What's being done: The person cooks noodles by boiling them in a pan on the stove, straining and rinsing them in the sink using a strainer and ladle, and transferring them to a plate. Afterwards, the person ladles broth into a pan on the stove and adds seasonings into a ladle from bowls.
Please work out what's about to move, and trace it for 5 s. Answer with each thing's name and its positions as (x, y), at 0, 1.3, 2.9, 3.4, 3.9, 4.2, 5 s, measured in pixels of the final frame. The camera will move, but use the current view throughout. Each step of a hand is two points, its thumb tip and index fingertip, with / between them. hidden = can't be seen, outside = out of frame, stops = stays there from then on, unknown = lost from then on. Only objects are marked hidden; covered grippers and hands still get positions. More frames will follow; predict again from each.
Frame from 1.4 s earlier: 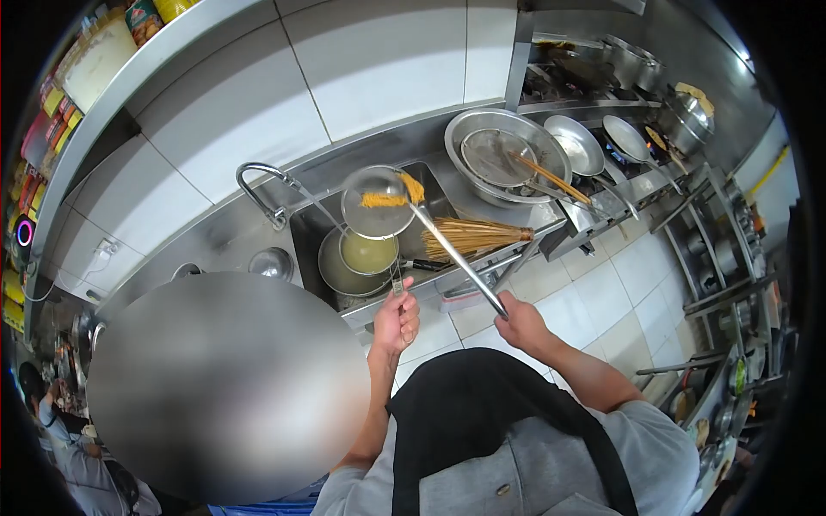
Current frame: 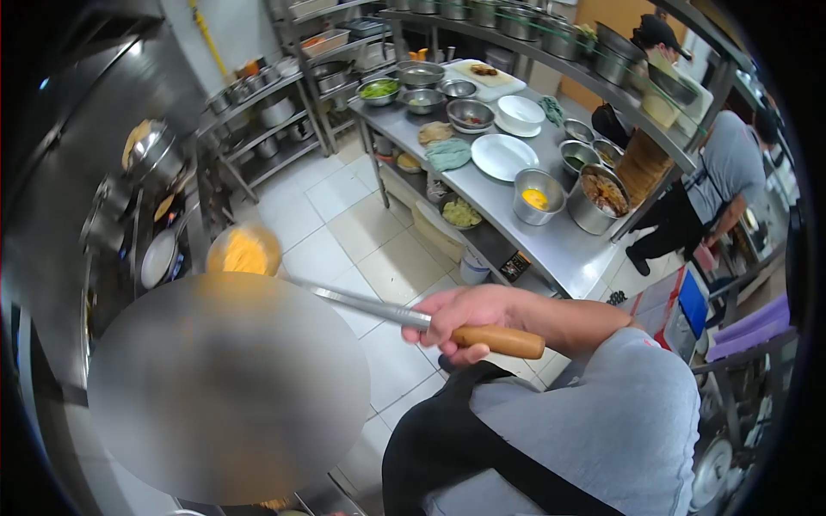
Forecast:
wire mesh strainer: hidden (253, 280) (62, 327) (41, 343) (49, 333) stops
steel ladle with wooden grip: (338, 297) (408, 158) (310, 193) (303, 194) (271, 192) (257, 181) (188, 150)
silver frying pan with metal handle: (165, 337) (165, 337) (165, 337) (165, 337) (165, 337) (165, 337) (123, 287)
left hand: outside (346, 322)/(336, 316) unknown
right hand: (436, 350)/(417, 345) (475, 211)/(467, 206) (325, 197)/(329, 200) (329, 207)/(330, 209) (289, 197)/(293, 196) (275, 183)/(277, 183) (223, 136)/(222, 135)

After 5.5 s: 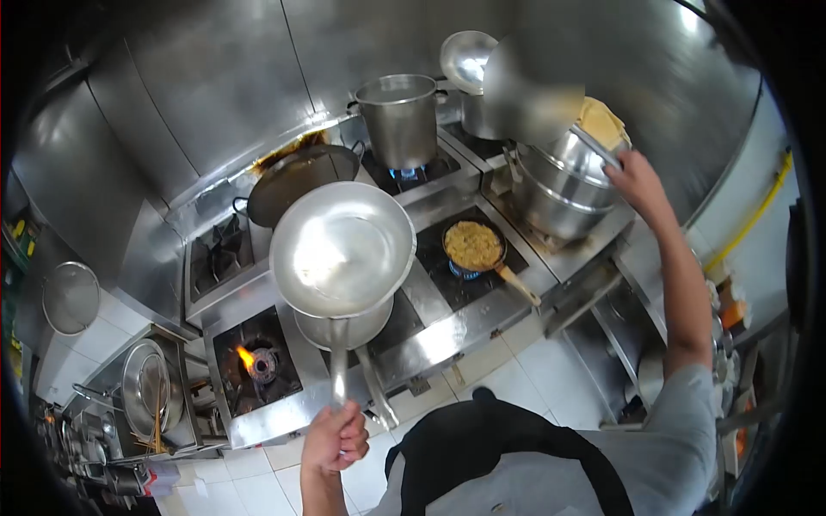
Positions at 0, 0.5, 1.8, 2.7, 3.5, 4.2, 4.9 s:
steel ladle with wooden grip: (480, 67) (451, 47) (470, 55) (495, 67) (472, 50) (452, 65) (474, 55)
silver frying pan with metal handle: (342, 250) (432, 180) (452, 132) (443, 144) (444, 140) (442, 135) (440, 133)
left hand: (350, 399)/(347, 420) (473, 273)/(482, 283) (492, 184)/(503, 193) (494, 184)/(506, 191) (488, 191)/(499, 196) (484, 183)/(492, 191) (481, 178)/(490, 185)
right hand: (610, 171)/(616, 169) (494, 39)/(493, 40) (513, 50)/(517, 45) (550, 64)/(547, 59) (510, 50)/(511, 46) (482, 54)/(480, 50) (519, 53)/(522, 47)

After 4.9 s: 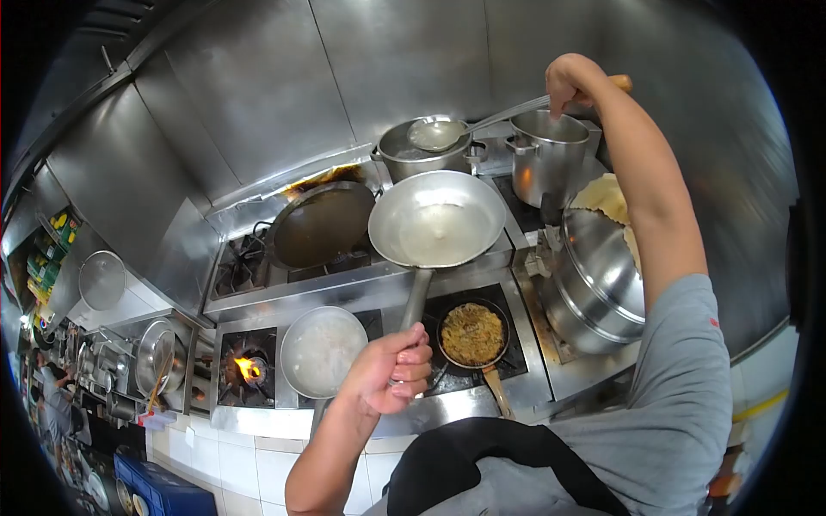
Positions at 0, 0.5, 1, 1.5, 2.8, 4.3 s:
steel ladle with wooden grip: (497, 117) (514, 141) (509, 131) (487, 112) (462, 136) (267, 431)
silver frying pan with metal handle: (436, 219) (434, 224) (431, 229) (427, 228) (403, 235) (229, 370)
right hand: (560, 119)/(569, 109) (601, 153)/(598, 138) (600, 150)/(599, 141) (531, 107)/(529, 106) (573, 127)/(580, 112) (293, 497)/(306, 503)

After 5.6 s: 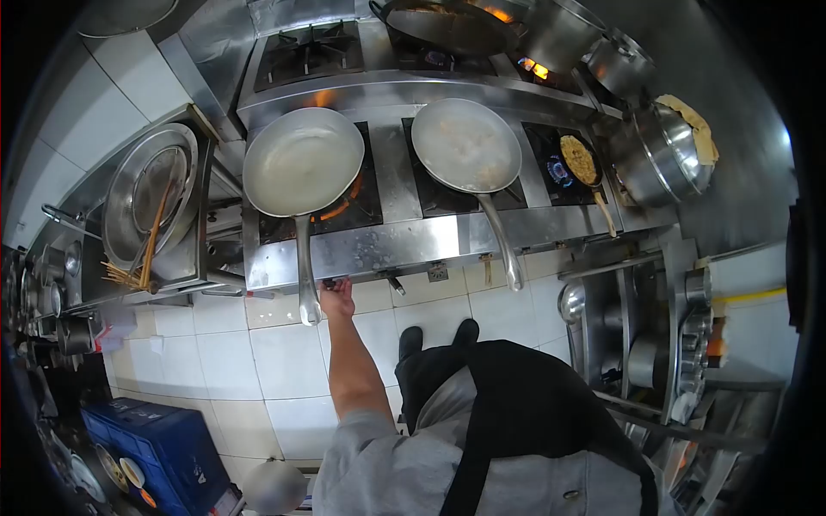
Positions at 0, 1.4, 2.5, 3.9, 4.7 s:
steel ladle with wooden grip: (572, 316) (469, 351) hidden (731, 335) (733, 327)
small metal seasoning spoon: hidden hidden (719, 408) (720, 389) (726, 356)
left hand: (318, 281)/(330, 275) (253, 344)/(257, 344) (625, 355)/(624, 354) (760, 303)/(754, 312) (751, 298)/(744, 308)
right hand: (581, 403)/(582, 413) (477, 381)/(479, 385) (655, 394)/(654, 398) (700, 400)/(699, 399) (710, 364)/(710, 362)

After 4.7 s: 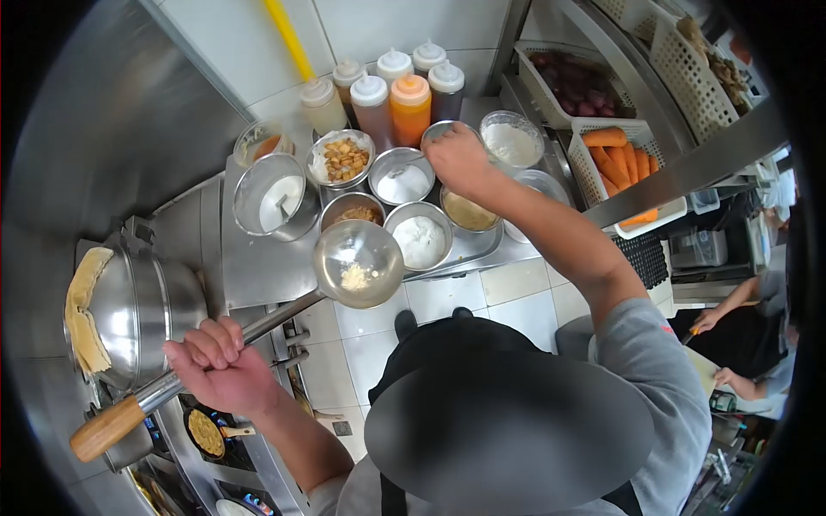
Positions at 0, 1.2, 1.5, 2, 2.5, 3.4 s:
steel ladle with wooden grip: (281, 316) (287, 284) (285, 288) (279, 294) (271, 300) (271, 316)
small metal seasoning spoon: (412, 163) (438, 180) (436, 184) (435, 186) (391, 206) (441, 233)
left hand: (164, 347)/(203, 369) (169, 302)/(213, 323) (170, 308)/(213, 329) (169, 306)/(210, 329) (162, 317)/(202, 337) (156, 356)/(194, 371)
right hand: (442, 159)/(437, 156) (473, 172)/(473, 172) (474, 173)/(473, 172) (474, 173)/(474, 173) (456, 192)/(458, 193) (477, 212)/(479, 213)

